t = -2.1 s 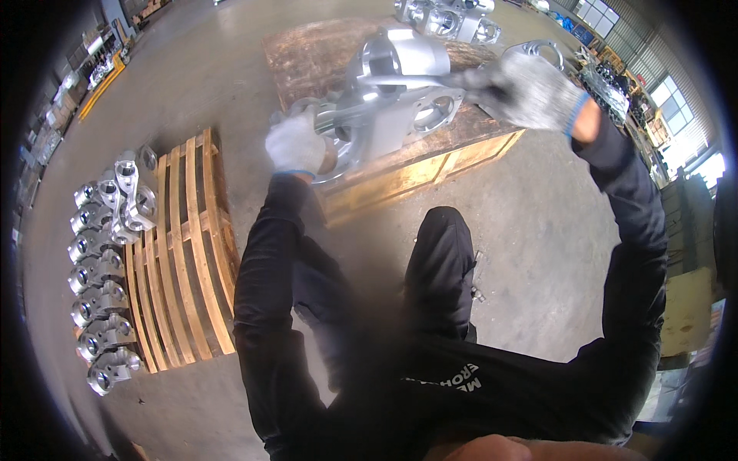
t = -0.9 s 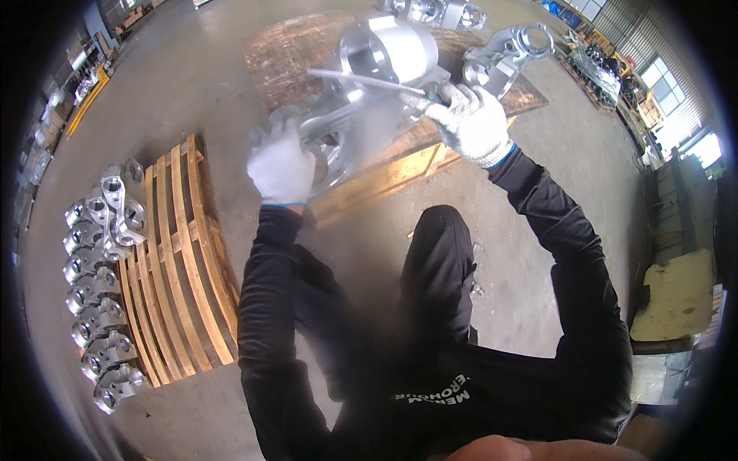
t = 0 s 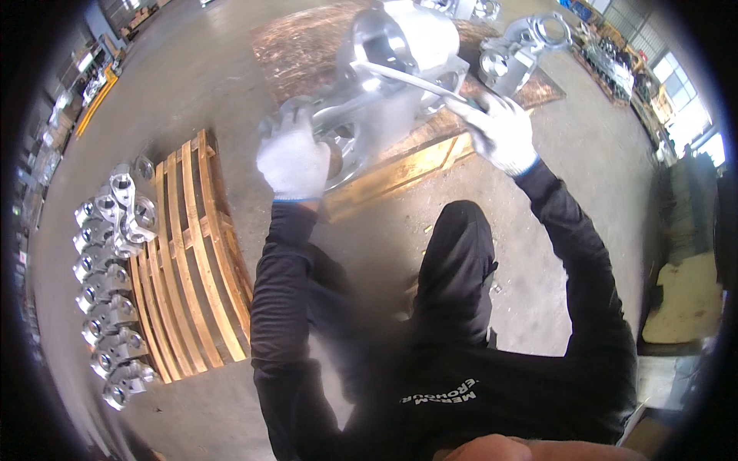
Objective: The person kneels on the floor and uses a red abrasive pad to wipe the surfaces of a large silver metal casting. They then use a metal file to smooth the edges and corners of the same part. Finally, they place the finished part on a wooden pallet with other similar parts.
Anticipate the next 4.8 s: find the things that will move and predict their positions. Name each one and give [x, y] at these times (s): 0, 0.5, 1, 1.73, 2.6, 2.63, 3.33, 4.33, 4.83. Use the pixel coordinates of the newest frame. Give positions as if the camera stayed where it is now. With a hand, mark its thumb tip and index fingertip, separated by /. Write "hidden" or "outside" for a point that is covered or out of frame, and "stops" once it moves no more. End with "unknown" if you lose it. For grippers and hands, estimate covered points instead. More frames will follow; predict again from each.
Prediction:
metal hand file: [421, 83] [370, 89] [403, 103] [410, 103] [366, 89] [366, 88] [375, 89] [332, 117] [294, 127]
left hand: [305, 142]/[306, 112] [302, 142]/[301, 113] [307, 137]/[299, 112] [296, 146]/[296, 114] [304, 171]/[265, 154] [304, 172]/[268, 156] [307, 171]/[281, 156] [310, 169]/[287, 151] [318, 158]/[285, 149]
right hand: [460, 115]/[433, 95] [448, 121]/[417, 103] [437, 125]/[409, 104] [448, 125]/[421, 105] [408, 145]/[399, 122] [405, 144]/[398, 122] [400, 141]/[394, 116] [362, 158]/[348, 128] [336, 168]/[321, 141]

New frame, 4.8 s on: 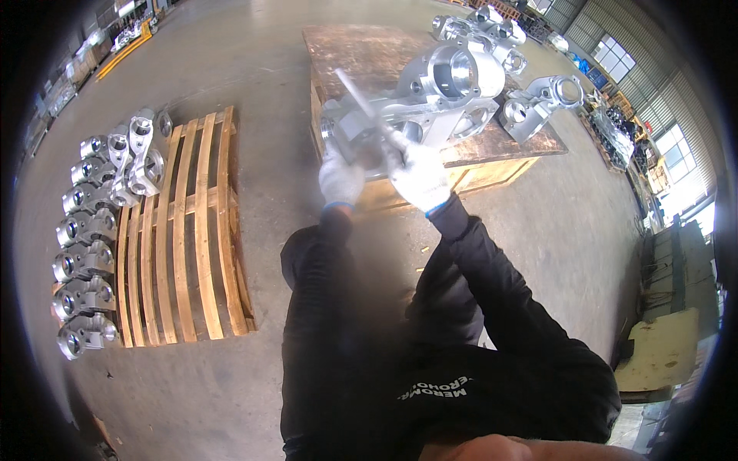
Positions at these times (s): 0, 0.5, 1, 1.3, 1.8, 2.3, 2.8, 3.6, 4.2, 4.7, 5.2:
metal hand file: [368, 111] [365, 129] [334, 131] [408, 125] [436, 121] [434, 108] [430, 116] [381, 102] [369, 105] [367, 104] [332, 109]
left hand: [362, 150]/[331, 136] [363, 151]/[332, 139] [360, 154]/[338, 138] [390, 176]/[364, 163] [441, 113]/[443, 130] [441, 106]/[448, 126] [438, 106]/[446, 128] [366, 142]/[351, 118] [362, 148]/[355, 113] [359, 150]/[355, 115] [349, 153]/[350, 121]
right hand: [392, 154]/[387, 128] [383, 161]/[374, 137] [363, 171]/[353, 149] [437, 170]/[429, 145] [486, 145]/[475, 139] [485, 138]/[479, 131] [489, 150]/[471, 136] [406, 88]/[410, 86] [391, 84]/[395, 84] [383, 98]/[382, 93] [337, 89]/[347, 94]

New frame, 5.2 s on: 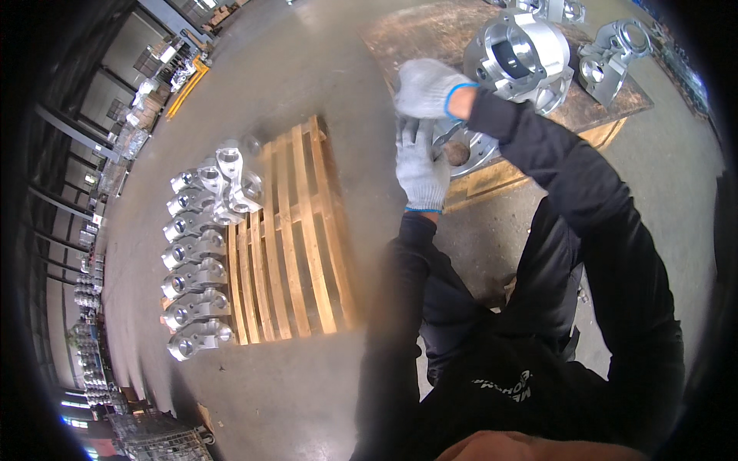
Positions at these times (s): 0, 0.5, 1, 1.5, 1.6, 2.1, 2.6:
metal hand file: [404, 118] [402, 117] [397, 117] [396, 103] [396, 104] [394, 103] [396, 115]
left hand: [434, 153]/[426, 122] [443, 155]/[421, 120] [448, 174]/[411, 154] [433, 153]/[413, 145] [431, 151]/[414, 145] [429, 151]/[409, 142] [428, 152]/[406, 141]
right hand: [402, 98]/[414, 98] [413, 102]/[415, 97] [421, 108]/[411, 107] [422, 94]/[412, 97] [422, 93]/[412, 97] [416, 84]/[406, 85] [429, 97]/[418, 97]

